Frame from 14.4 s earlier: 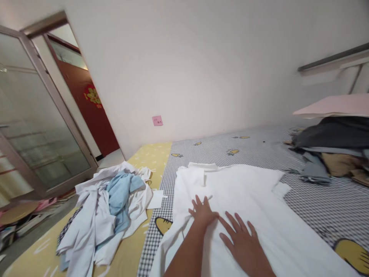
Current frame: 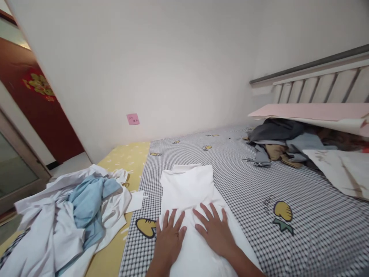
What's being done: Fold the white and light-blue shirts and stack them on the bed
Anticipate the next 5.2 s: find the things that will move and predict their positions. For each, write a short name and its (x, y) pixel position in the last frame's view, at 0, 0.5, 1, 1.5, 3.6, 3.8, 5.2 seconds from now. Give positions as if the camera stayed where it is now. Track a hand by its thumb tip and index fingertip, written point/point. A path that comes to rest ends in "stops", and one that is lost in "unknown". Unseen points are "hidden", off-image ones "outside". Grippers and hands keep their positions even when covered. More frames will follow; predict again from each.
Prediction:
white collared shirt: (193, 219) (193, 219) (193, 202) (187, 192) (198, 223) (198, 223) (203, 246)
left hand: (181, 226)/(183, 211) (195, 212)/(197, 199) (191, 213)/(190, 200) (197, 214)/(190, 201) (193, 210)/(189, 199) (164, 208)/(166, 196) (146, 251)/(162, 249)
right hand: (197, 223)/(194, 210) (197, 224)/(194, 211) (200, 172)/(200, 166) (179, 159)/(180, 159) (205, 218)/(199, 210) (245, 208)/(236, 195) unknown

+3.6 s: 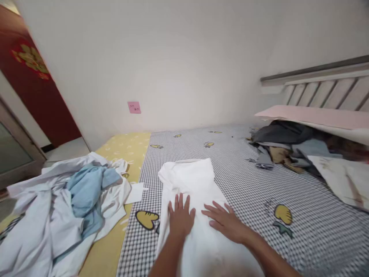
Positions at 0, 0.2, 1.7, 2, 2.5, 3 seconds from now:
white collared shirt: (196, 214) (196, 214) (206, 245) (193, 219) (194, 219) (195, 222)
left hand: (193, 207)/(190, 195) (165, 204)/(168, 192) (152, 252)/(166, 248) (161, 186)/(170, 196) (166, 210)/(160, 204) (165, 247)/(154, 221)
right hand: (207, 216)/(200, 208) (248, 210)/(239, 196) unknown

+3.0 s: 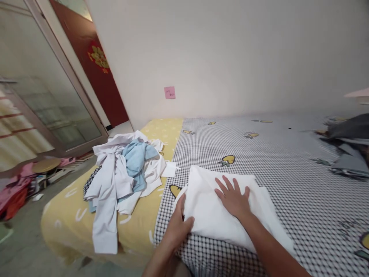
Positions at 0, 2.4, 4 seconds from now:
white collared shirt: (225, 208) (225, 191) (229, 214)
left hand: (194, 218)/(184, 195) (194, 223)/(203, 226) (188, 206)/(187, 209)
right hand: (218, 189)/(216, 179) (222, 169)/(222, 165) unknown

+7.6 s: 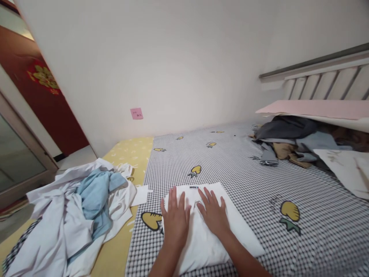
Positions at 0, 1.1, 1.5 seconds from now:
left hand: (185, 206)/(184, 194) (197, 271)/(202, 242) (176, 270)/(181, 251)
right hand: (198, 204)/(199, 191) (232, 237)/(225, 220) (283, 258)/(269, 246)

